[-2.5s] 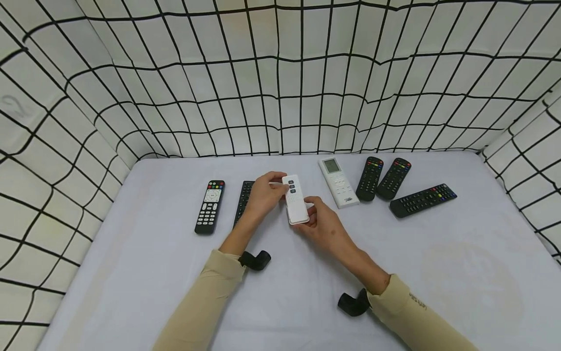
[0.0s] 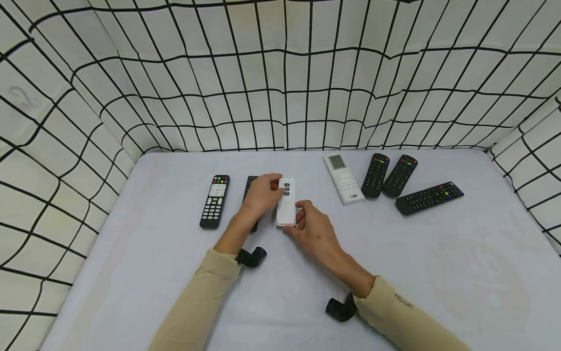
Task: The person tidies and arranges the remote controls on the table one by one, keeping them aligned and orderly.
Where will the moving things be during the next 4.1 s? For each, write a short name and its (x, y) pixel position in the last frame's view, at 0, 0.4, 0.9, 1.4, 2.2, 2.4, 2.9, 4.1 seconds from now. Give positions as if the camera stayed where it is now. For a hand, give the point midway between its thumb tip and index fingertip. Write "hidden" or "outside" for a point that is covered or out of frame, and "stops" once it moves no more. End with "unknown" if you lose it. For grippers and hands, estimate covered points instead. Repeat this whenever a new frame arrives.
left hand: (272, 182) (272, 183) (271, 183) (272, 184) (280, 178) (284, 177) (296, 177) (305, 178)
right hand: (279, 217) (278, 218) (278, 218) (278, 218) (290, 208) (297, 204) (316, 193) (338, 196)

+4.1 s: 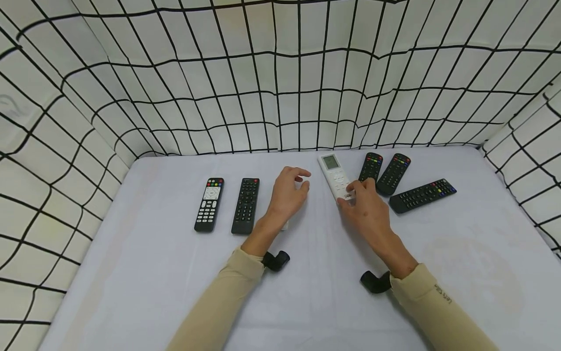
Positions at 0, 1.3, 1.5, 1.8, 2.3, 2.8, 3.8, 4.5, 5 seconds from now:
white remote with LCD screen: (337, 177) (334, 180) (334, 181) (334, 182) (333, 182) (334, 184) (334, 188) (330, 195) (327, 200)
right hand: (332, 196) (336, 197) (337, 197) (338, 198) (339, 199) (342, 197) (337, 206) (331, 213) (326, 218)

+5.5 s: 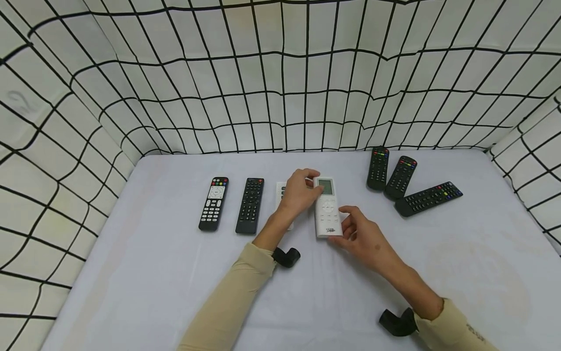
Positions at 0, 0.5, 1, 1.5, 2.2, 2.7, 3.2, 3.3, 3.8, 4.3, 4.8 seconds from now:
left hand: (310, 181) (309, 183) (308, 184) (308, 185) (308, 186) (308, 185) (310, 184) (312, 183) (325, 182) (337, 186) (348, 191)
right hand: (325, 225) (321, 227) (319, 229) (319, 230) (320, 231) (320, 230) (329, 213) (335, 208) (362, 189) (378, 175) (380, 169)

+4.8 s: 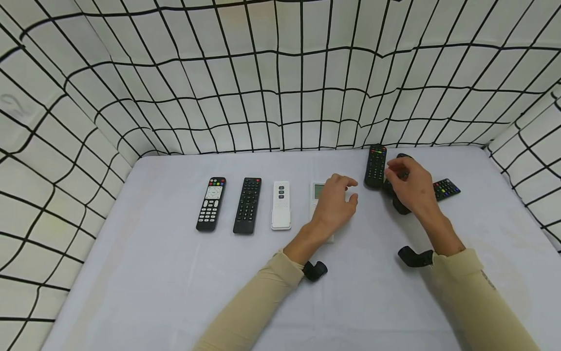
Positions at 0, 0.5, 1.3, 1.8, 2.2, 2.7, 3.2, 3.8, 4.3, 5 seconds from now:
rounded black remote: (375, 167) (375, 167) (375, 167) (375, 167) (375, 167) (375, 171) (375, 173) (378, 173) (377, 179) (373, 185)
long black remote with colored buttons: (438, 192) (438, 192) (438, 192) (438, 192) (438, 192) (422, 196) (428, 195) stops
left hand: (345, 190) (354, 190) (355, 192) (354, 190) (356, 189) (357, 188) (355, 187) (360, 191) (360, 194) (357, 199)
right hand: (377, 167) (379, 163) (379, 161) (372, 159) (368, 156) (368, 160) (368, 159) (370, 156) (369, 157) (365, 163)

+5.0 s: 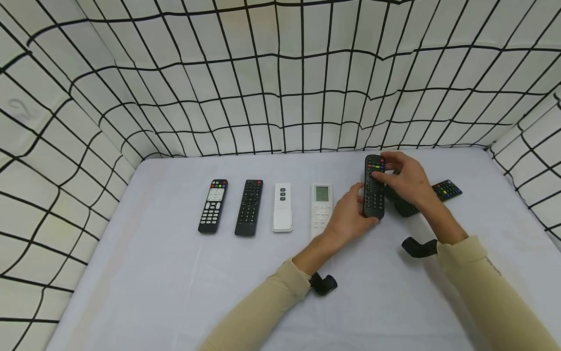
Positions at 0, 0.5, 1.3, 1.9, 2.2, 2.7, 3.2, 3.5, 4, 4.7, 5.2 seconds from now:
rounded black remote: (374, 187) (371, 192) (365, 200) (362, 204) stops
rounded black remote: (394, 189) (394, 189) (394, 189) (394, 189) (394, 189) (394, 189) (394, 189) (394, 189) (394, 189) (400, 177) (394, 178)
left hand: (358, 201) (357, 206) (352, 215) (349, 219) (350, 222) (350, 222) (351, 221) (351, 221) (355, 210) (376, 199) (379, 207)
right hand: (366, 164) (361, 169) (353, 178) (350, 183) (349, 185) (349, 186) (349, 187) (350, 187) (368, 174) (396, 167) (399, 163)

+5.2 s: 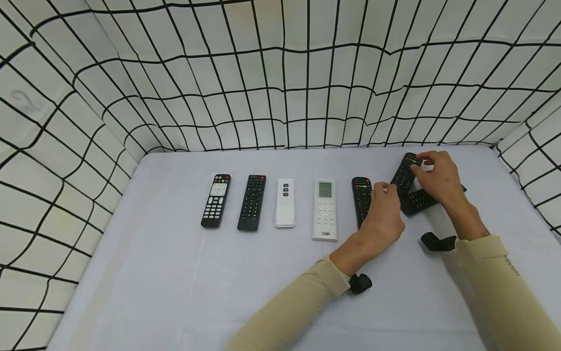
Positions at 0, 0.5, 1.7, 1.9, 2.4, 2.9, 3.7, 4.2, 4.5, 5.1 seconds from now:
rounded black remote: (404, 175) (405, 175) (408, 179) (409, 181) (411, 184) (412, 187) (407, 196) (407, 201) stops
left hand: (383, 204) (385, 204) (388, 198) (393, 199) (397, 205) (398, 198) (394, 207) (393, 213) (391, 215) (391, 218)
right hand: (403, 161) (405, 158) (402, 158) (402, 158) (398, 160) (394, 163) (390, 173) (389, 176) (387, 177) (387, 180)

